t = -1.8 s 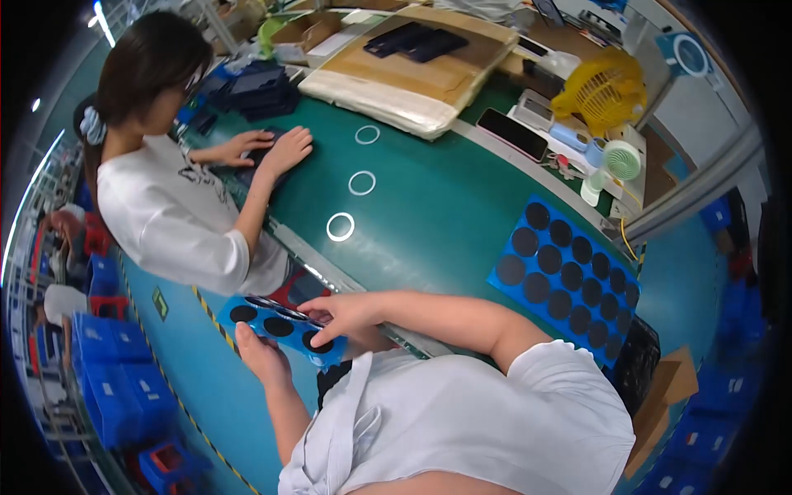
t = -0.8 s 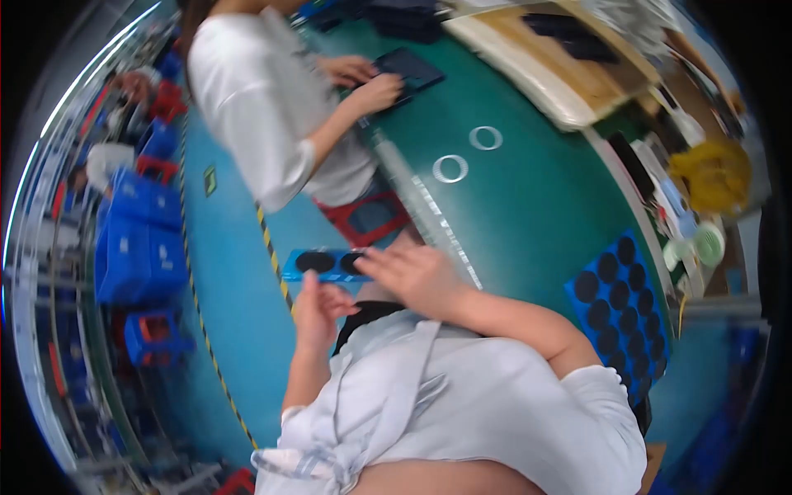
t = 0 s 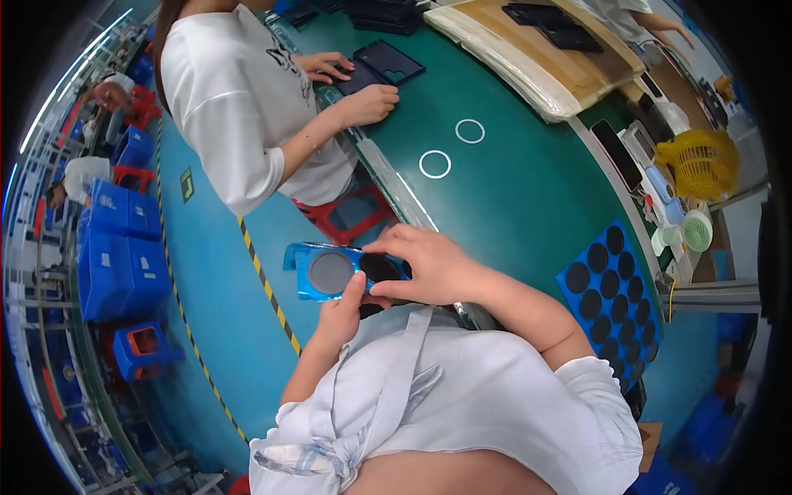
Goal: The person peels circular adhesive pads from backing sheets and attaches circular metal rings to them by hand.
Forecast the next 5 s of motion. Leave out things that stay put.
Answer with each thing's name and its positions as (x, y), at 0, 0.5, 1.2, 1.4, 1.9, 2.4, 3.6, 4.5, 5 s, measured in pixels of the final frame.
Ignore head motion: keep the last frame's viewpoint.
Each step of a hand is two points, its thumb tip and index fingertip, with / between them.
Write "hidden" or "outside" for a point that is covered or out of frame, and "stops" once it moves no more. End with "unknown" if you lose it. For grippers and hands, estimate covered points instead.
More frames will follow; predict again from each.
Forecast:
blue backing sheet with black circular pads: (350, 270) (376, 256) (376, 252) (380, 248) (380, 246) (353, 233) (356, 268) (354, 269) (336, 268)
thin metal ring: hidden (434, 215) (513, 120) stops
left hand: (356, 270)/(380, 273) (364, 264)/(383, 272) (375, 259)/(386, 271) (393, 263)/(403, 273) (401, 274)/(406, 270) (341, 233)/(363, 245) (384, 270)/(409, 276) (386, 278)/(396, 283) (364, 281)/(359, 280)
right hand: (384, 283)/(377, 243) (446, 200)/(423, 196) (514, 120)/(526, 97) (399, 243)/(381, 207) (388, 274)/(361, 240) (421, 102)/(418, 107) (402, 292)/(393, 260) (490, 157)/(498, 147) (392, 279)/(377, 258)

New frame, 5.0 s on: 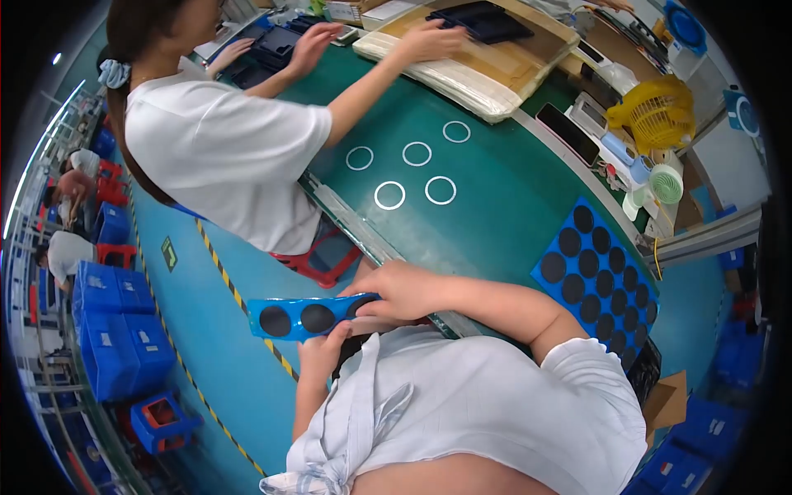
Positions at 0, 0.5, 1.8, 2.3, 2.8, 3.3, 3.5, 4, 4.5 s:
blue backing sheet with black circular pads: (316, 317) (320, 329) (330, 308) (331, 304) (348, 327) (339, 303) (345, 303) (334, 287) (324, 304)
left hand: (345, 322)/(342, 322) (333, 320)/(353, 319) (350, 303)/(364, 301) (358, 303)/(369, 303) (382, 331)/(384, 324) (361, 305)/(377, 312) (367, 302)/(381, 310) (381, 314)/(381, 304) (284, 310)/(320, 315)
right hand: (367, 317)/(350, 301) (362, 337)/(348, 313) (420, 110)/(417, 115) (364, 239)/(350, 229) (360, 319)/(344, 308) (483, 167)/(487, 151) (441, 184)/(448, 155) (350, 309)/(344, 293) (343, 326)/(323, 298)

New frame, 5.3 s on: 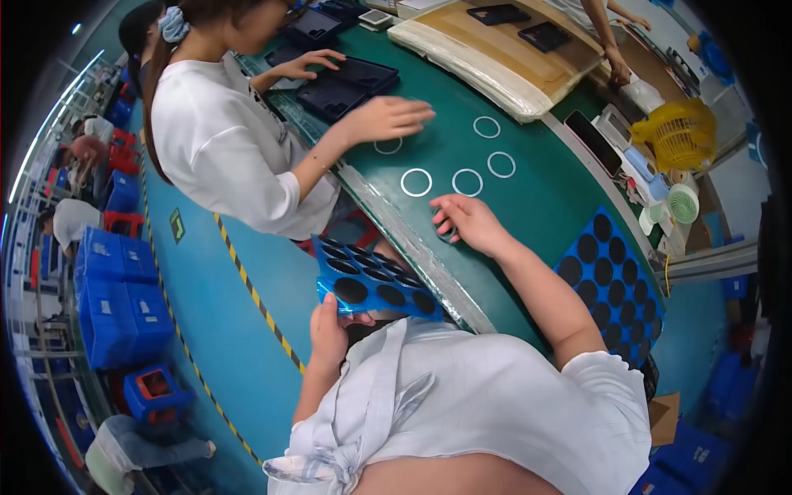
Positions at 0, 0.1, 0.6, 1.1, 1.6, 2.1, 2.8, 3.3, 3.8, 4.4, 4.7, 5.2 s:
blue backing sheet with black circular pads: (375, 281) (376, 285) (357, 302) (333, 299) (334, 285) (352, 280) (335, 288) (338, 300) (332, 288) (336, 288) (329, 294) (327, 291)
thin metal ring: hidden hidden hidden hidden hidden (393, 217) (433, 133) stops
thin metal ring: hidden hidden hidden hidden hidden hidden hidden hidden hidden (458, 109) (449, 98) (439, 98)
left hand: (326, 294)/(357, 300) (325, 293)/(354, 303) (337, 324)/(343, 298) (300, 308)/(294, 309) (330, 317)/(354, 332) (314, 318)/(339, 329) (304, 310)/(329, 319) (339, 304)/(357, 307) (346, 302)/(358, 306) (312, 299)/(338, 301) (306, 301)/(331, 302) (308, 298)/(331, 295)
right hand: (448, 209)/(432, 207) (451, 205)/(441, 204) (392, 328)/(360, 264) (364, 308)/(336, 288) (350, 330)/(335, 296) (397, 205)/(382, 199) (383, 294)/(362, 265) (371, 325)/(353, 300) (365, 311)/(360, 295) (462, 97)/(455, 95) (451, 89)/(451, 89) (401, 194)/(393, 183)

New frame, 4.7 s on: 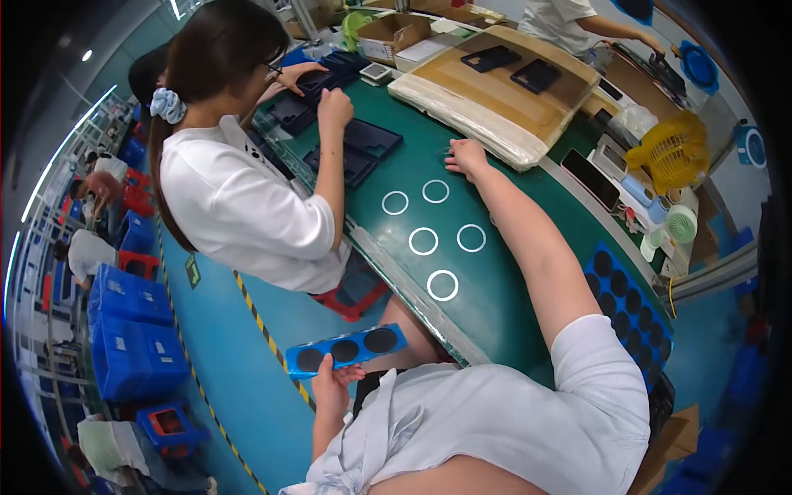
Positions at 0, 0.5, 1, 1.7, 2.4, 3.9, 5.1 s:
blue backing sheet with black circular pads: (345, 349) (343, 345) (347, 382) (360, 368) (338, 366) (350, 359) (348, 370)
left hand: (324, 356)/(347, 356) (326, 352)/(348, 349) (356, 364)/(381, 373) (368, 355)/(385, 354) (368, 359)/(381, 365) (388, 369)/(385, 366) (373, 365)/(393, 372)
right hand: (451, 144)/(451, 143) (408, 258)/(401, 247) (388, 370)/(371, 357) (386, 363)/(380, 341) (383, 360)/(375, 349) (399, 237)/(391, 215) (389, 374)/(381, 349)

